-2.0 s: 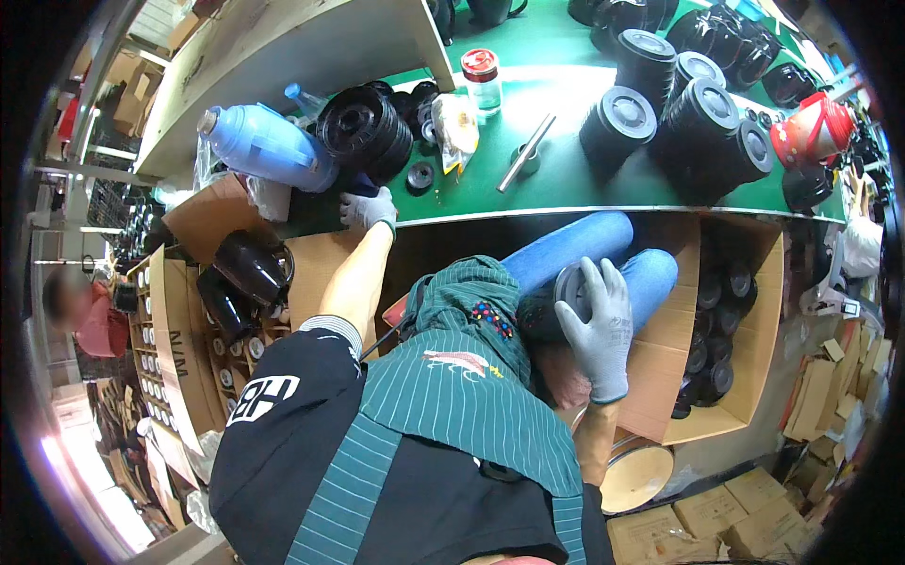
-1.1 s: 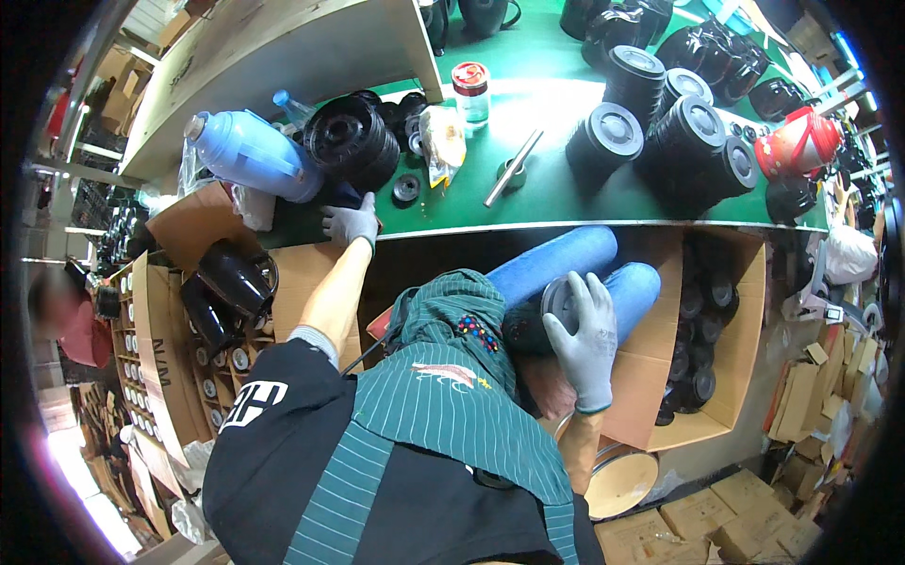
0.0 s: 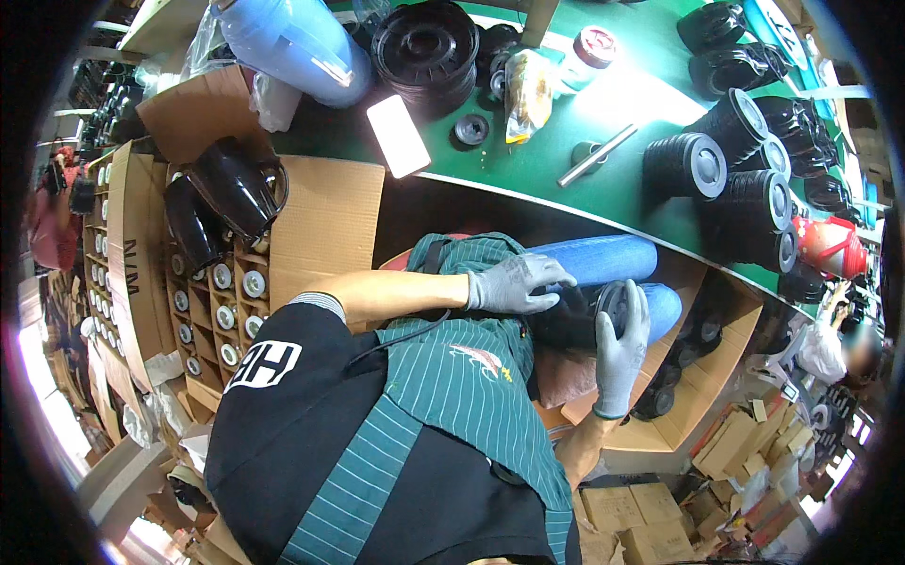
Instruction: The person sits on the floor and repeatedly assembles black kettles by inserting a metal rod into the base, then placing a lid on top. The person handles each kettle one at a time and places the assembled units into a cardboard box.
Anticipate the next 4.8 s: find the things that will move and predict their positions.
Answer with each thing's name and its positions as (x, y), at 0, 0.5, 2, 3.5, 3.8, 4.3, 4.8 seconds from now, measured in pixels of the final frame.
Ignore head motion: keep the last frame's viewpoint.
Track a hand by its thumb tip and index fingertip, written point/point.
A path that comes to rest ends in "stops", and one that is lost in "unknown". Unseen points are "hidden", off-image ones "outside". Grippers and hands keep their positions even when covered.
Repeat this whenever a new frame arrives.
glossy black kettle: (571, 316) (572, 313) (571, 312) (611, 336) (619, 320) (630, 342) (597, 345)
round black base lid: (614, 311) (613, 307) (614, 307) (662, 400) (659, 400) (655, 395) (628, 325)
left hand: (553, 302)/(571, 283) (551, 300)/(569, 279) (552, 293)/(571, 278) (576, 261)/(587, 262) (604, 239)/(611, 245) (615, 339)/(659, 273) (588, 165)/(591, 125)
right hand: (601, 318)/(632, 285) (600, 315)/(632, 282) (601, 314)/(632, 282) (650, 428)/(681, 387) (624, 430)/(696, 401) (657, 407)/(661, 375) (659, 319)/(681, 315)

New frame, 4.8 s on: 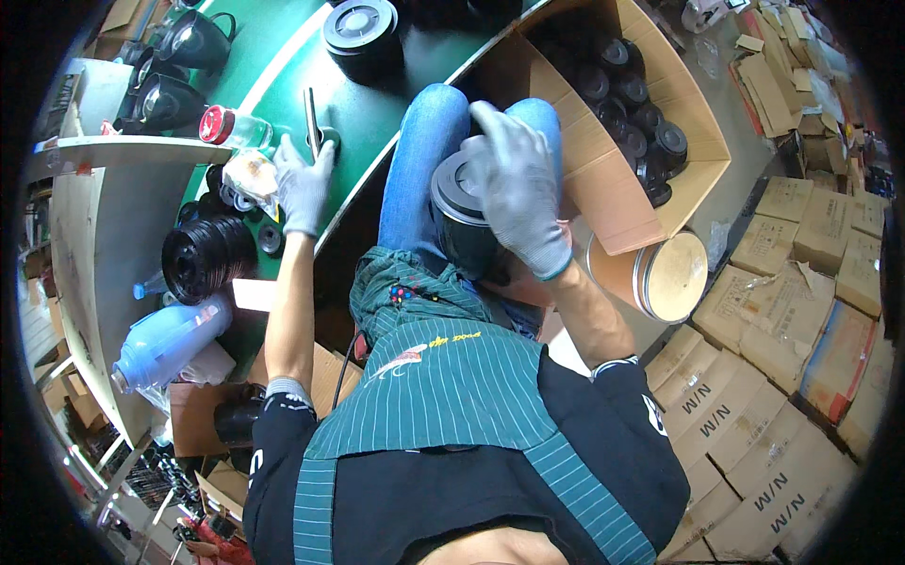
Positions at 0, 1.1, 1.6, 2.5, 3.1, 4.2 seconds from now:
steel T-handle wrench: (315, 133) (462, 185) (463, 190) (433, 188) (439, 172) (315, 131)
glossy black kettle: (470, 233) (454, 251) (454, 251) (454, 251) (454, 251) (467, 147)
round black base lid: (465, 188) (460, 227) (460, 227) (460, 227) (460, 227) (560, 97)
left hand: (331, 148)/(297, 133) (434, 212)/(459, 169) (475, 216)/(459, 141) (467, 142)/(451, 152) (510, 112)/(493, 144) (377, 243)/(328, 209)
right hand: (462, 154)/(482, 118) (546, 165)/(521, 136) (487, 128)/(449, 121) (487, 306)/(505, 292) (449, 322)/(463, 285) (555, 159)/(526, 138)

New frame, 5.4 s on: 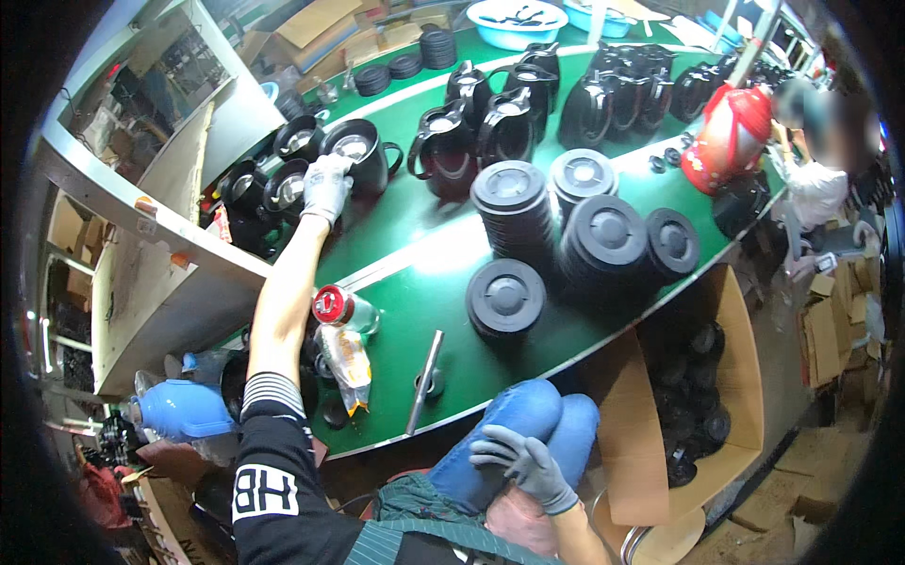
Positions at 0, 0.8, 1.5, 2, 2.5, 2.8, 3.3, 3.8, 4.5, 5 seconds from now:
glossy black kettle: (358, 157) (422, 384) (404, 452) (403, 420) (433, 463) (457, 486) (463, 539) (467, 542) (468, 549) (477, 563)
round black base lid: (506, 295) (506, 295) (506, 295) (515, 287) (491, 477) (535, 496) (548, 530) (554, 524) (550, 551) (557, 560)
left hand: (351, 179)/(351, 163) (400, 408)/(417, 400) (407, 452)/(415, 414) (399, 439)/(402, 410) (421, 456)/(438, 434) (412, 434)/(428, 416) (421, 472)/(438, 453) (432, 485)/(455, 470) (439, 477)/(456, 444) (446, 468)/(464, 444)
right hand: (526, 440)/(482, 431) (439, 416)/(429, 402) (466, 518)/(470, 494) (484, 317)/(522, 266) (468, 528)/(485, 459) (506, 534)/(539, 457) (561, 542)/(571, 466) (561, 516)/(553, 467) (542, 562)/(583, 505) outside/(590, 520)

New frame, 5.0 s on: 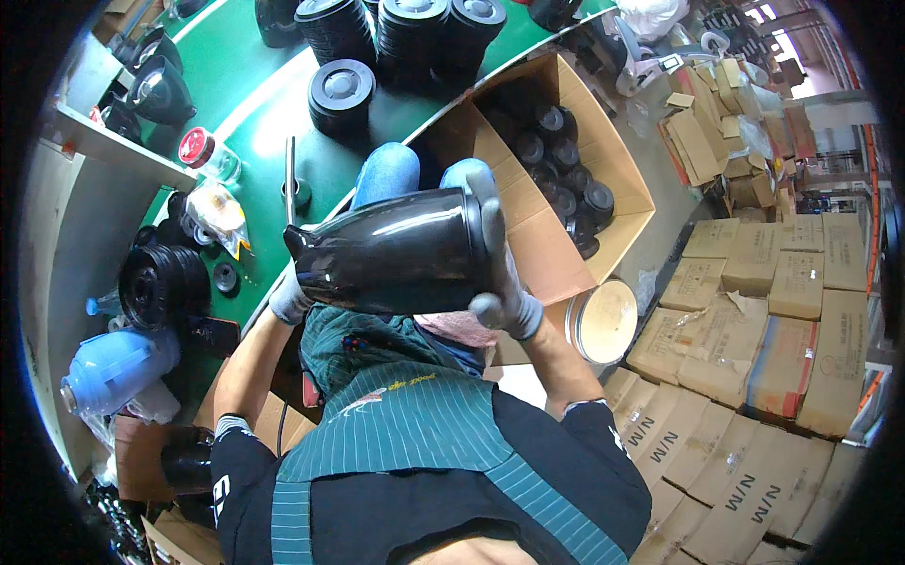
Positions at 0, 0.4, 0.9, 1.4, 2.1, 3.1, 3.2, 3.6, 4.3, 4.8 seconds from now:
steel T-handle wrench: (291, 184) (291, 184) (298, 174) (440, 224) (414, 252) (441, 246) (424, 238) (458, 284) (407, 248) (414, 246)
glossy black kettle: (390, 254) (439, 270) (441, 296) stops
round black base lid: (481, 247) (505, 234) (453, 279) stops
left hand: (336, 245)/(343, 219) (401, 284)/(425, 257) (301, 191)/(291, 171) (431, 253)/(440, 206) (422, 189)/(442, 176) (422, 166)/(425, 202) (398, 188)/(400, 204) (442, 312)/(451, 262) (372, 219)/(390, 214) (367, 211)/(382, 211)
right hand: (480, 288)/(486, 193) (495, 225)/(478, 203) (463, 219)/(449, 179) (479, 178)/(451, 181) (440, 323)/(425, 310) (576, 276)/(512, 265) (553, 279)/(506, 247) (496, 197)/(474, 185) (469, 195)/(439, 188) (492, 240)/(478, 202)

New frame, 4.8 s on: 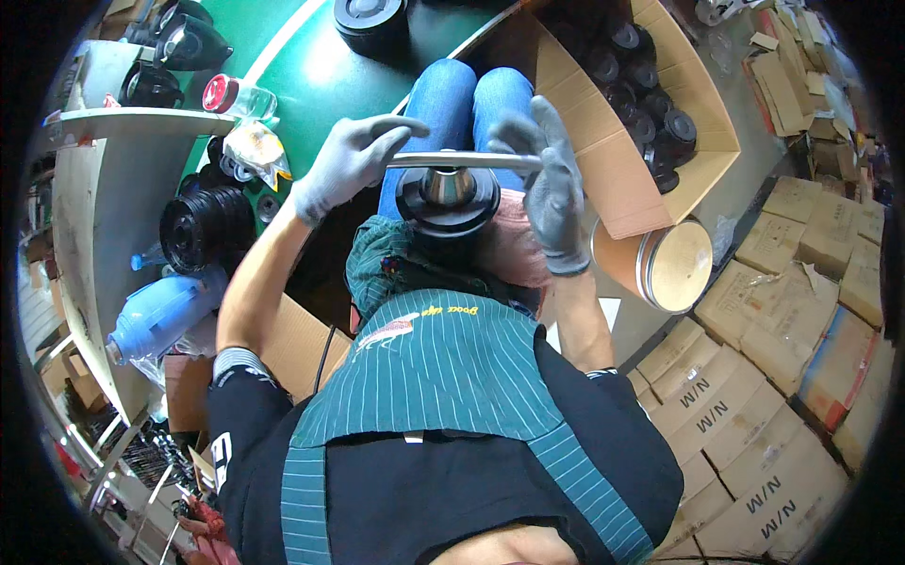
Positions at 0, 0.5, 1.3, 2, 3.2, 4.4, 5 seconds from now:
steel T-handle wrench: (452, 167) (311, 108) (324, 91) stops
glossy black kettle: (447, 226) (450, 240) (209, 2) outside stops
glossy black kettle: hidden hidden (158, 1) (180, 13) (235, 67) (318, 155) (343, 156)
round black base lid: (448, 196) (452, 209) outside hidden hidden hidden hidden
round black base lid: (369, 7) (369, 7) (369, 7) (369, 7) (369, 7) (370, 5) (415, 137)
left hand: (397, 131)/(417, 130) (321, 124)/(312, 120) (227, 37)/(196, 35) (189, 6)/(176, 10) (261, 128)/(272, 97) (328, 191)/(352, 170) (382, 207)/(390, 165)
right hand: (542, 160)/(525, 115) (464, 272)/(471, 186) (415, 97)/(383, 111) (450, 134)/(427, 147) (377, 127)/(336, 84) (355, 53)/outside (432, 227)/(389, 111)

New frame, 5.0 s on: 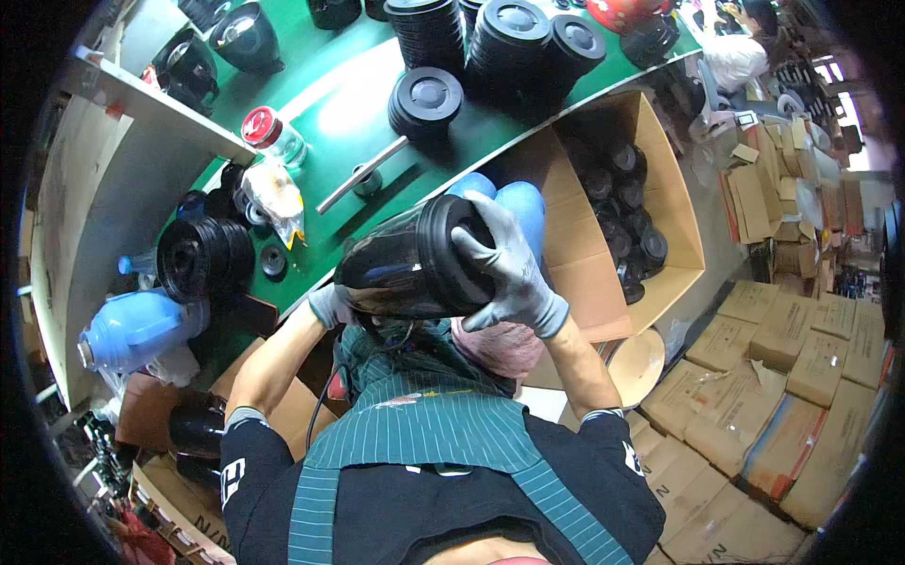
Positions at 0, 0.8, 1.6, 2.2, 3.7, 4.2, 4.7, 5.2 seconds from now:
steel T-handle wrench: (363, 175) (363, 175) (363, 175) (363, 175) (363, 175) (408, 162) (541, 272) (504, 294)
glossy black kettle: (406, 263) (415, 279) (445, 354) (435, 277) (526, 309) (537, 312) stops
round black base lid: (461, 254) (506, 261) (450, 316) (500, 258) (571, 255) (499, 277) stops
left hand: (396, 294)/(412, 257) (377, 250)/(376, 219) (408, 300)/(421, 260) (352, 239)/(363, 219) (440, 301)/(455, 265) (395, 183)/(391, 155) (521, 324)/(518, 252) (493, 202)/(510, 221)
right hand: (455, 332)/(449, 227) (513, 243)/(504, 191) (433, 397)/(416, 340) (497, 294)/(534, 211) (582, 268)/(560, 213) (579, 262)/(549, 215) (563, 212)/(536, 193) (547, 350)/(527, 356)

